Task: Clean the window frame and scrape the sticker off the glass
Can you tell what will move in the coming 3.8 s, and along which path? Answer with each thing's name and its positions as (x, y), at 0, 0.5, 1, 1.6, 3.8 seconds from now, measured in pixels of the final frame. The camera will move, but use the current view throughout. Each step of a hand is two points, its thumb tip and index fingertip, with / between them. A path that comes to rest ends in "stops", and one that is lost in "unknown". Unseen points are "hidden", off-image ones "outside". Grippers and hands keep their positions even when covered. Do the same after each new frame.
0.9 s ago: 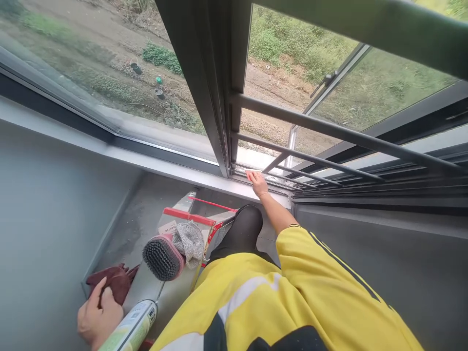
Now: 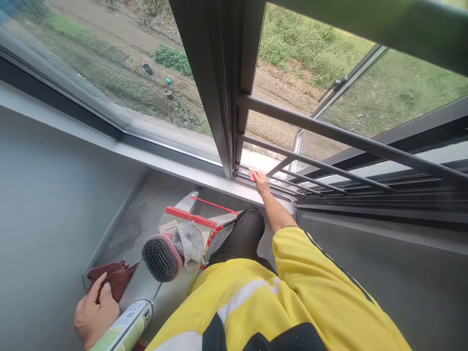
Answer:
red plastic scraper: (252, 176) (253, 178) (252, 175) (262, 178) hidden
right hand: (259, 177)/(254, 172) (256, 184)/(253, 177) (257, 179)/(256, 176) (253, 176)/(254, 174) (284, 251)/(266, 127)

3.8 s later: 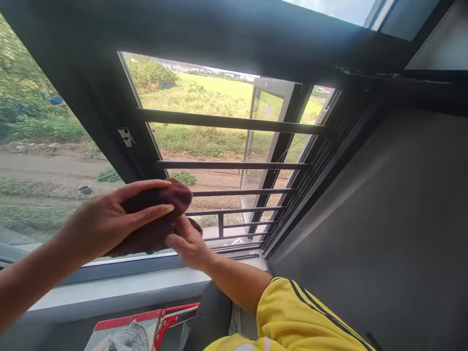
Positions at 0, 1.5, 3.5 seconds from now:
maroon cleaning cloth: (154, 216) (276, 134) (282, 135)
left hand: (178, 195)/(170, 180) (300, 103)/(289, 87) (296, 117)/(301, 113)
right hand: (163, 246)/(163, 210) (305, 115)/(301, 129) (305, 119)/(302, 132)

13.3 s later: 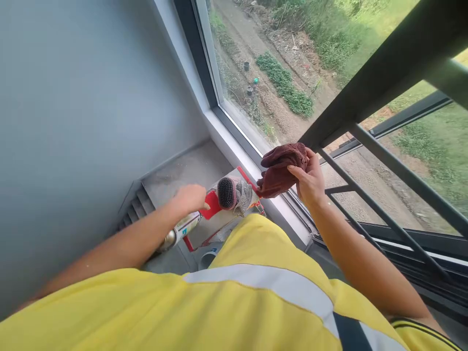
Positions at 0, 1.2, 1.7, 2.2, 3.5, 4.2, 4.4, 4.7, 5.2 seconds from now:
maroon cleaning cloth: (282, 169) (269, 159) (220, 202) hidden hidden hidden hidden hidden hidden
red plastic scraper: (211, 205) (207, 201) hidden hidden outside outside outside outside outside
left hand: (208, 203)/(202, 196) (199, 195)/(212, 191) unknown
right hand: (288, 164)/(297, 147) (269, 159)/(280, 139) (228, 201)/(214, 190) (292, 171)/(298, 160) outside outside outside outside unknown

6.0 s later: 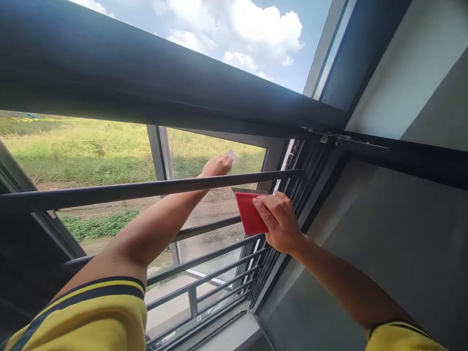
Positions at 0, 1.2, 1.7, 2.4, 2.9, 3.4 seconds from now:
red plastic scraper: (252, 212) (215, 141) (215, 142) (212, 140) (217, 137) (217, 139)
white paper sticker: (232, 157) hidden (239, 167) (239, 164) (238, 163) hidden
right hand: (262, 215)/(251, 199) (217, 143)/(215, 135) (216, 145)/(213, 135) (211, 142)/(208, 134) (218, 140)/(215, 131) (216, 145)/(212, 132)

